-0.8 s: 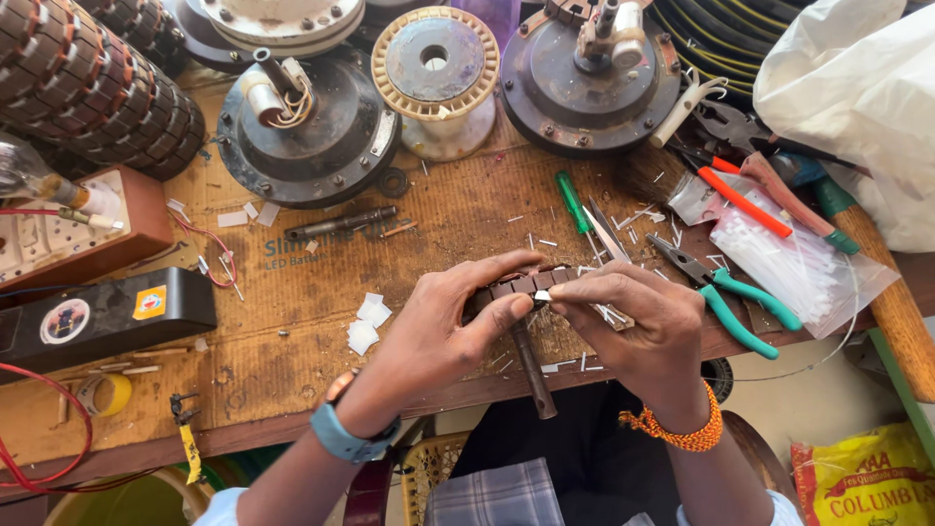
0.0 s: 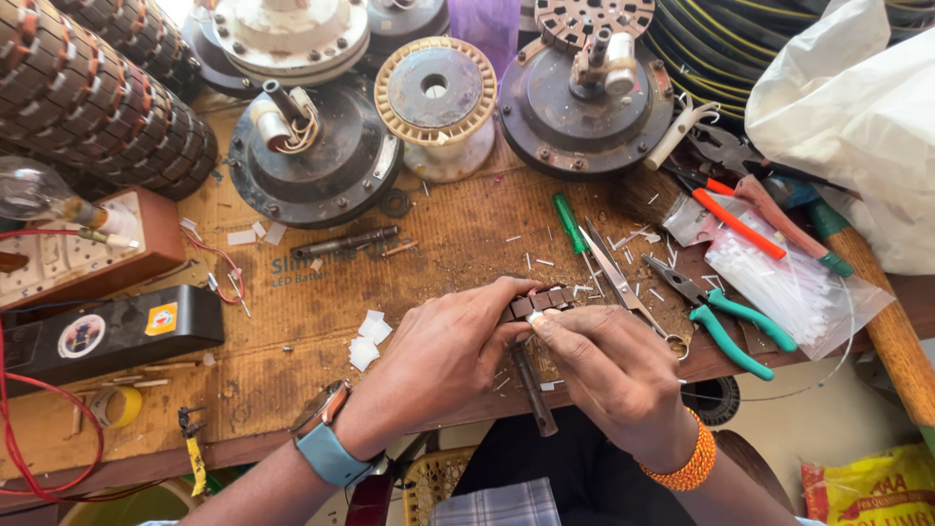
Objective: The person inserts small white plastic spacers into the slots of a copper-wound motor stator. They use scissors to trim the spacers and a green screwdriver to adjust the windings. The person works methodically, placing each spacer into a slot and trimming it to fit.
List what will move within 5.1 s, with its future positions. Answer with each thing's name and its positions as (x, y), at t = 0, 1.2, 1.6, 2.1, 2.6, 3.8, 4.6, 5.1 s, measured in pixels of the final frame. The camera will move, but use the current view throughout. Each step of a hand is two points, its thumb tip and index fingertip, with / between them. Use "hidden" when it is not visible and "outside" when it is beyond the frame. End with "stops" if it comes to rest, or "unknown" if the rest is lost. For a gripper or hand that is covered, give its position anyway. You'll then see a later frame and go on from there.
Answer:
copper-wound motor stator with shaft: (532, 308) (493, 327) (494, 340) (498, 350) (501, 355) (503, 383) (508, 377) (504, 370)
small white plastic spacer: (535, 317) (495, 340) (503, 357) (505, 366) (511, 369) hidden hidden hidden
left hand: (524, 329)/(530, 286) (500, 356)/(477, 295) (507, 367)/(484, 304) (508, 369)/(480, 315) (515, 372)/(485, 329) (529, 457)/(493, 401) (531, 439)/(509, 386) (520, 410)/(491, 366)
right hand: (552, 343)/(544, 318) (511, 346)/(517, 293) (505, 369)/(516, 306) (507, 369)/(513, 314) (513, 366)/(516, 324) (518, 435)/(525, 379) (525, 426)/(531, 377) (515, 397)/(521, 358)

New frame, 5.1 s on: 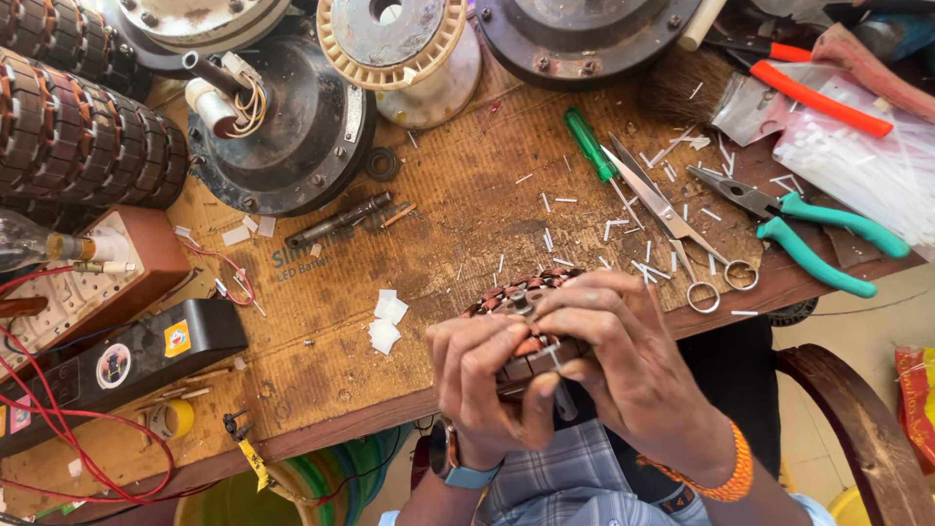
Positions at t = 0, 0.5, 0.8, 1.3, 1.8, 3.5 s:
copper-wound motor stator with shaft: (532, 330) (530, 334) (531, 340) (530, 338) (447, 304) hidden
left hand: (555, 373)/(517, 327) (555, 395)/(517, 349) (551, 404)/(521, 358) (567, 385)/(522, 343) (432, 346)/(412, 309) unknown
right hand: (549, 359)/(549, 314) (559, 364)/(557, 327) (557, 373)/(557, 338) (566, 384)/(554, 333) (825, 305)/(820, 293) unknown

